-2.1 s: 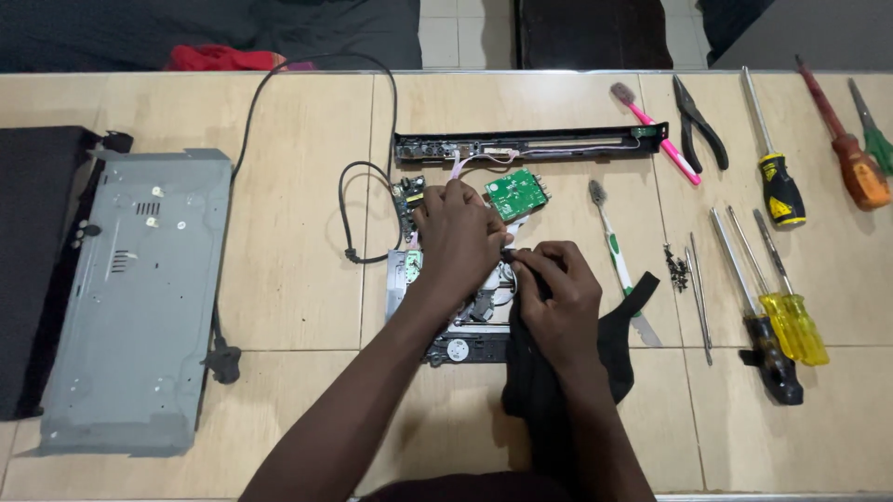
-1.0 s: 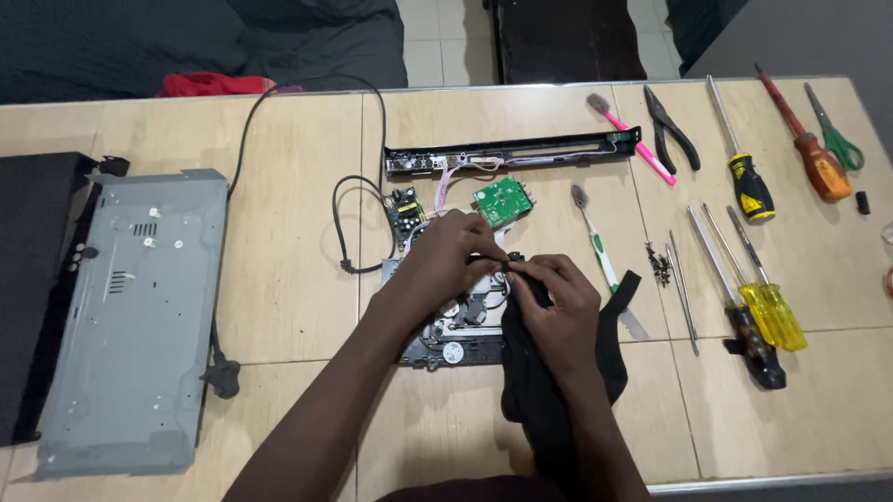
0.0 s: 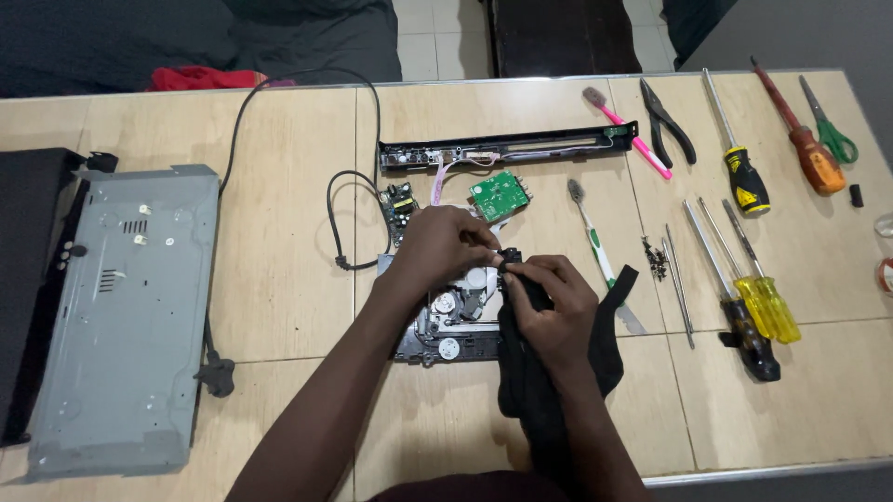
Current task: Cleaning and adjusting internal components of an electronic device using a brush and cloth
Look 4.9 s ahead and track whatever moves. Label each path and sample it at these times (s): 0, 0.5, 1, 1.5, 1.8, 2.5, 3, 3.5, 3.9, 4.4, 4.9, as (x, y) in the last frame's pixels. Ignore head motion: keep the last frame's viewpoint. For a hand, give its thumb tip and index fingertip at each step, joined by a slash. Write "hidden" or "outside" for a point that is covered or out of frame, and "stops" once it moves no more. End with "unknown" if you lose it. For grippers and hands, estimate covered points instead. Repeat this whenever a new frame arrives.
left hand: (495, 260)/(494, 249) (495, 252)/(494, 246) (493, 268)/(492, 251) (493, 260)/(495, 250) (496, 261)/(495, 250) (495, 262)/(494, 250) (492, 250)/(494, 246) (493, 253)/(493, 247) (492, 251)/(493, 246) (500, 266)/(494, 251) (501, 297)/(497, 284)
right hand: (510, 269)/(510, 262) (492, 274)/(491, 266) (507, 267)/(506, 264) (490, 279)/(489, 272) (491, 295)/(490, 288) (487, 285)/(489, 277) (491, 261)/(497, 257) (488, 266)/(491, 260) (492, 302)/(492, 294) (513, 292)/(519, 284) (506, 275)/(510, 267)

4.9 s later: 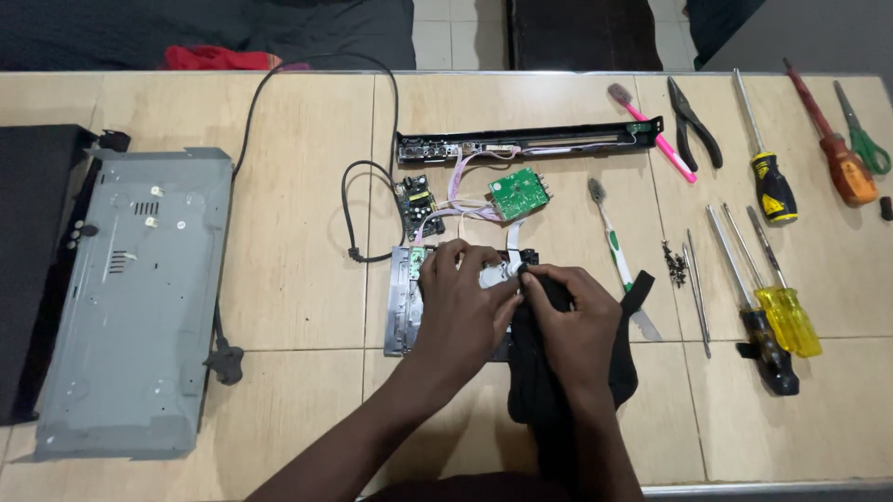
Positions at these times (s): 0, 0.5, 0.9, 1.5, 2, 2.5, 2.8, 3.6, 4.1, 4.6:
black cloth: (555, 365) (559, 362) (558, 364) (557, 362) (557, 375) (558, 375) (563, 369) (567, 372) (565, 382) (573, 417)
left hand: (518, 295)/(514, 282) (514, 304)/(509, 298) (513, 305)/(512, 291) (504, 290)/(508, 275) (498, 280)/(506, 260) (482, 298)/(508, 286) (481, 299)/(504, 289) (480, 301)/(499, 284) (487, 301)/(507, 286) (494, 376)/(489, 348)
right hand: (525, 273)/(529, 265) (512, 249)/(513, 246) (516, 268)/(514, 262) (521, 274)/(520, 266) (527, 313)/(526, 307) (519, 314)/(519, 303) (499, 303)/(499, 297) (498, 301)/(497, 299) (507, 328)/(503, 325) (582, 374)/(602, 405)

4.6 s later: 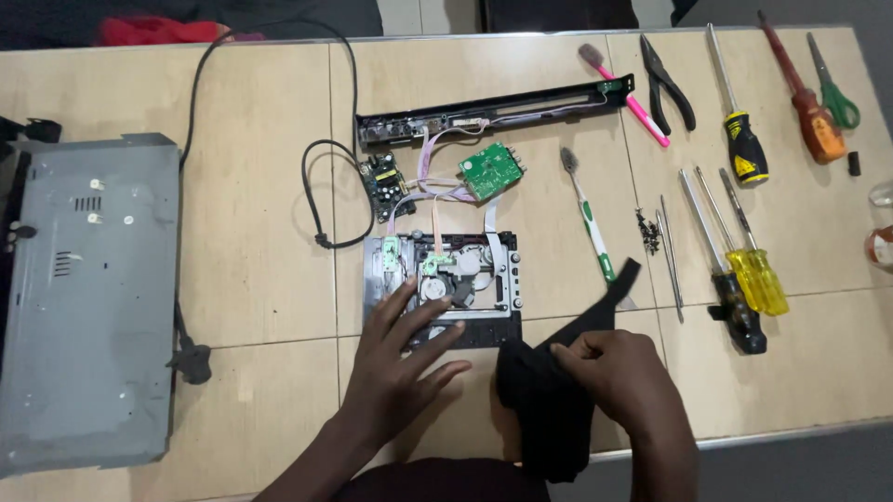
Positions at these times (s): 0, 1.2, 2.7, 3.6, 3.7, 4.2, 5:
black cloth: (553, 388) (582, 378) (575, 367) stops
green and white toothbrush: (587, 215) (587, 215) (587, 215) (597, 228) (583, 249) (534, 325) (508, 331)
left hand: (467, 357)/(459, 330) (451, 339)/(474, 342) (455, 339)/(469, 339) (453, 337)/(465, 324) stops
right hand: (557, 348)/(576, 378) (549, 350)/(548, 324) (488, 286)/(490, 284) (625, 272)/(618, 272) (624, 299)/(611, 290) (560, 375)/(562, 343) (524, 378)/(521, 351)

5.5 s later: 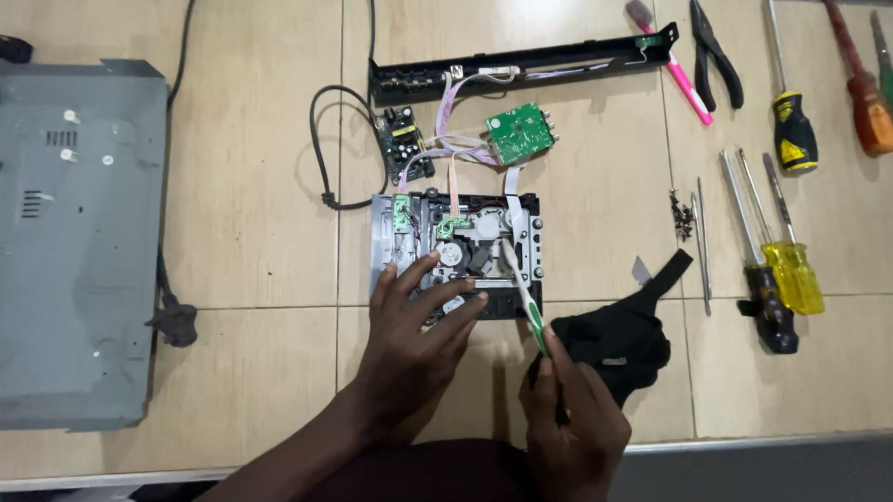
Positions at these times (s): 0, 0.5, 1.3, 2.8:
green and white toothbrush: (530, 307) (549, 323) (543, 317) (551, 311)
left hand: (467, 316)/(481, 301) (474, 319)/(482, 299) (523, 228)/(510, 229) (505, 219)/(493, 216)
right hand: (547, 362)/(546, 333) (584, 371)/(569, 346) (548, 361)/(554, 327) (578, 352)/(567, 320)

